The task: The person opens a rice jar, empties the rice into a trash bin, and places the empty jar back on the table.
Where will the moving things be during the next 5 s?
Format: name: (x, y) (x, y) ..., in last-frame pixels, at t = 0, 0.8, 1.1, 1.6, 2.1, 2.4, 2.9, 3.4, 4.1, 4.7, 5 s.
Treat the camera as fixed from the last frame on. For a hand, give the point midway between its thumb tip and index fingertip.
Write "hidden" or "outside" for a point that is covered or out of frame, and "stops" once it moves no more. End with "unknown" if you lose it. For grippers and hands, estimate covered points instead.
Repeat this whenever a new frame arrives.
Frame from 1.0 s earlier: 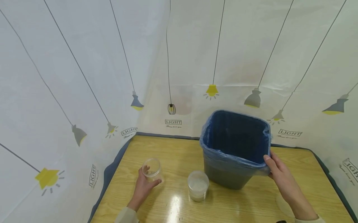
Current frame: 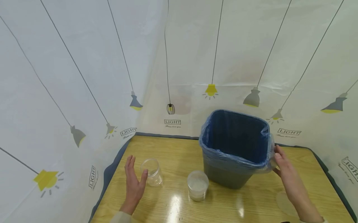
clear plastic rice jar: (197, 187) (197, 187) (197, 187) (197, 187) (195, 185) (196, 179) (203, 176) (211, 172) (216, 172) stops
clear round screw lid: (197, 181) (197, 181) (197, 181) (197, 180) (196, 180) (197, 175) (207, 172) (217, 170) (225, 171) (228, 172) (230, 173)
left hand: (144, 160) (184, 170) (192, 179) (198, 181) (197, 181) (197, 176) (204, 174) (211, 170) (214, 169) (213, 171) (215, 173)
right hand: (271, 147) (272, 153) (263, 162) (243, 176) (231, 184) (227, 183) (225, 174) (222, 165) (218, 162) (221, 161) (220, 161)

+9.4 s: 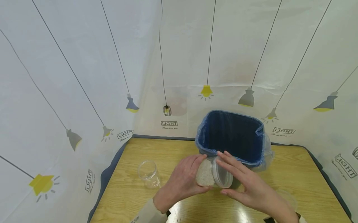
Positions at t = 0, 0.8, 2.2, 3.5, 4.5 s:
clear round screw lid: (223, 173) (224, 174) (223, 173) (224, 172) (235, 174)
right hand: (218, 172) (217, 171) (216, 171) (217, 165) (230, 172)

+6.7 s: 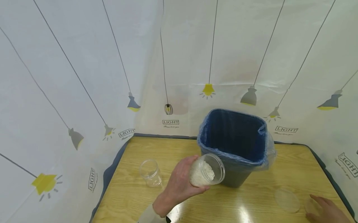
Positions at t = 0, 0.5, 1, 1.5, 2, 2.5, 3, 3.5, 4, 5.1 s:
clear plastic rice jar: (207, 171) (206, 171) (204, 170) (204, 168) (201, 165) (196, 161) (189, 154) (188, 139) (192, 136) (194, 133)
trash bin with blue liner: (233, 147) (233, 147) (233, 147) (233, 147) (233, 148) (232, 148) (227, 148) stops
left hand: (203, 169) (202, 169) (201, 168) (201, 167) (198, 164) (194, 161) (188, 153) (185, 139) (188, 136) (191, 131)

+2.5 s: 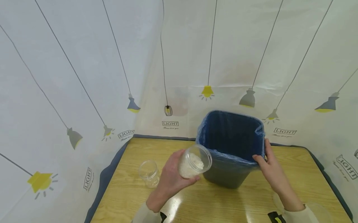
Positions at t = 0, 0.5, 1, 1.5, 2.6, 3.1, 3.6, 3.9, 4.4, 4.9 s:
clear plastic rice jar: (195, 162) (188, 154) (187, 139) (191, 136) (193, 133) stops
left hand: (193, 161) (186, 154) (184, 139) (187, 137) (189, 132) stops
right hand: (257, 143) (251, 144) stops

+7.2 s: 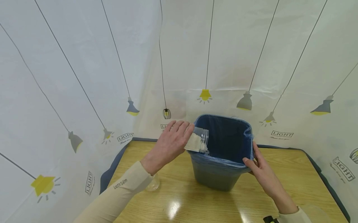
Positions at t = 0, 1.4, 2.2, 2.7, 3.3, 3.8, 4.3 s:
clear plastic rice jar: (195, 139) (196, 138) (194, 129) stops
left hand: (188, 133) (190, 134) (189, 129) (190, 122) stops

